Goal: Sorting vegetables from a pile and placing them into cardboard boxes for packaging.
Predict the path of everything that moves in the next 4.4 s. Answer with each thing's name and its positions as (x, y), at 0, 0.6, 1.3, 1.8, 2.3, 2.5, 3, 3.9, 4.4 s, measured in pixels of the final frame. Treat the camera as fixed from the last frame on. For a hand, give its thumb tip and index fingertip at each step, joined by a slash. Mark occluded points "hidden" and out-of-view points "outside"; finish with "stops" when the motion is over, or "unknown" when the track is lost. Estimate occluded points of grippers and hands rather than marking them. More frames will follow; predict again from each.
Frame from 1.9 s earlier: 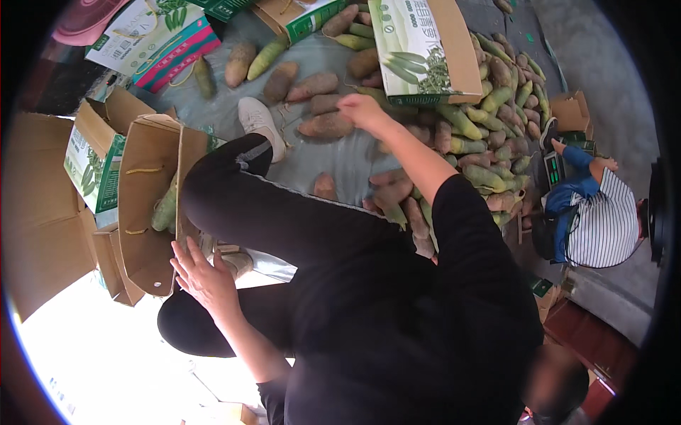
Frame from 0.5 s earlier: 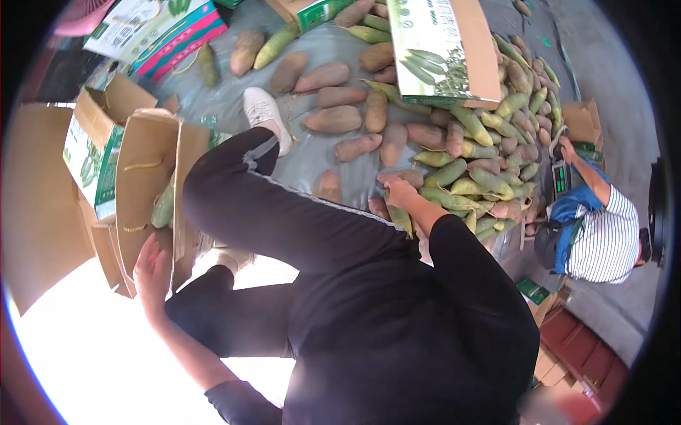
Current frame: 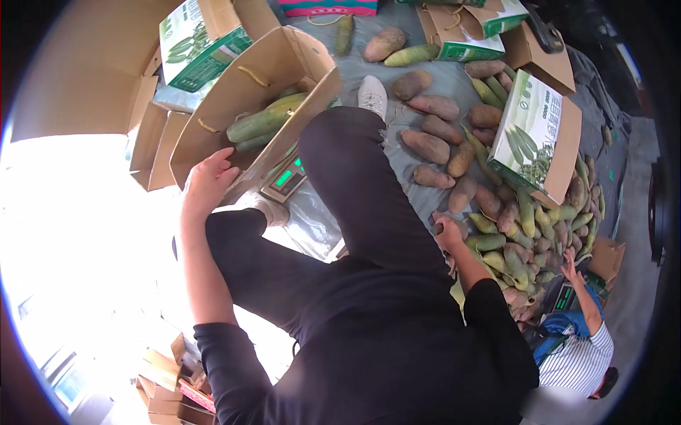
green radish: (444, 239) (395, 37) (278, 90) stops
reddish-brown root vegetable: (432, 177) (432, 177) (432, 177) (432, 177) (425, 178) (428, 165) (437, 115) hidden hidden
left hand: (232, 173)/(228, 151) (236, 171)/(231, 151) (225, 170)/(222, 150) (227, 168)/(224, 149) (230, 168)/(225, 150) (231, 170)/(225, 152) (242, 172)/(236, 162) (248, 164)/(242, 159) (239, 176)/(237, 175)
right hand: (431, 236)/(437, 225) (417, 51)/(432, 5) (407, 96)/(408, 82) (438, 185)/(441, 175) (430, 187)/(424, 170) (428, 196)/(425, 177) (437, 121)/(450, 99) (379, 54)/(377, 40) (436, 175)/(433, 172)

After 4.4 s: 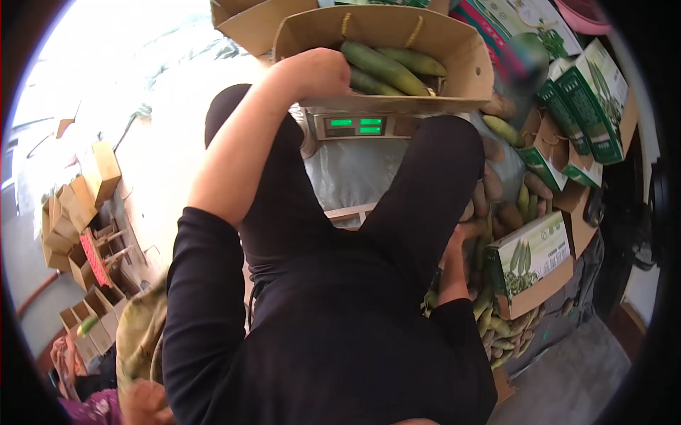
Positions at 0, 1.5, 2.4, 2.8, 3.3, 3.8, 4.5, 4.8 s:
reddish-brown root vegetable: hidden (335, 82) (319, 70) (313, 65) (313, 65) (313, 65) (313, 65) (307, 58)
left hand: (343, 93)/(337, 90) (344, 71)/(338, 69) (334, 40)/(324, 24) (303, 32)/(285, 12) (304, 42)/(282, 29) (308, 48)/(293, 52) (300, 56)/(299, 64) (284, 55)/(283, 56)
right hand: (444, 223)/(442, 219) (432, 222)/(431, 217) (495, 65)/(496, 57) (485, 69)/(483, 57) (482, 70)/(478, 59) (480, 70)/(477, 65) (477, 71)/(471, 63) (478, 62)/(469, 54)

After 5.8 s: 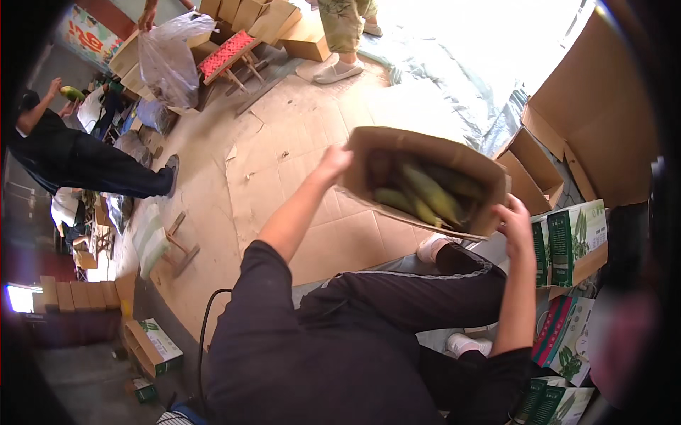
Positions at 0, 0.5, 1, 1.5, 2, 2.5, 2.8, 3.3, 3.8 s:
open cardboard box with yellow rope handles: (424, 183) (307, 235) (305, 223) (302, 219) (274, 229) (273, 232) (281, 229) hidden hidden
reddish-brown root vegetable: (380, 167) (276, 213) (278, 208) (277, 208) (263, 201) hidden hidden hidden hidden
left hand: (351, 154)/(353, 160) (246, 211)/(245, 213) (364, 208)/(364, 197) (360, 245)/(362, 237) (304, 285)/(311, 274) (312, 263)/(313, 257) (370, 242)/(374, 233) (524, 255)/(532, 253) (511, 269)/(519, 266)
right hand: (496, 209)/(498, 195) (380, 228)/(382, 213) (542, 262)/(544, 249) (526, 323)/(528, 316) (518, 328)/(520, 319) (512, 333)/(516, 324) (506, 329)/(512, 319) (504, 327)/(512, 318) (525, 418)/(529, 416)

